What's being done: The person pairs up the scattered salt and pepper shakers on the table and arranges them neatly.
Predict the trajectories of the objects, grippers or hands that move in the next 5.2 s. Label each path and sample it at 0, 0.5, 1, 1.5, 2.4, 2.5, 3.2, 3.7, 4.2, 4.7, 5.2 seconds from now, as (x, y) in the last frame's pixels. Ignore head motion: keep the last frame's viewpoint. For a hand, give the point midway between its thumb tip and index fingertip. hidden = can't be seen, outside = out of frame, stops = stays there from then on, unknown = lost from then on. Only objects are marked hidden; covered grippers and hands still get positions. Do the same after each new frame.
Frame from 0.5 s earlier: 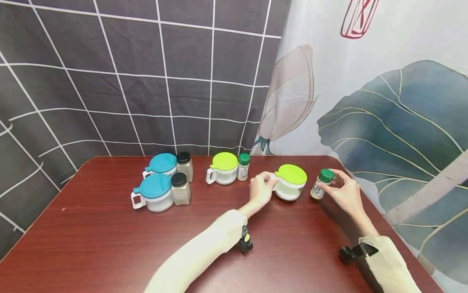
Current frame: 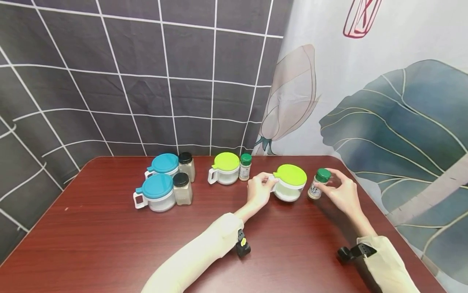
white seasoning pot with lime-green lid: (290, 181) (285, 185) (278, 186) (269, 187) (251, 187) (249, 187) (241, 189) (236, 188) (233, 189) stops
small shaker with green cap: (319, 184) (314, 184) (307, 185) (300, 184) (282, 184) (279, 184) (268, 185) (263, 186) (260, 186) stops
left hand: (279, 179) (275, 181) (268, 183) (259, 184) (241, 186) (239, 186) (229, 189) (225, 189) (222, 190) stops
right hand: (324, 178) (319, 179) (311, 179) (303, 179) (284, 179) (282, 179) (271, 181) (266, 181) (262, 181) (259, 182) (258, 182)

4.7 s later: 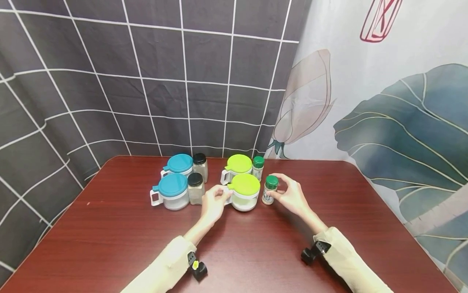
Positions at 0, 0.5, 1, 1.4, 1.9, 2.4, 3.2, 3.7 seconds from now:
small shaker with green cap: (270, 190) (268, 189) (266, 188) (265, 188) (263, 187) stops

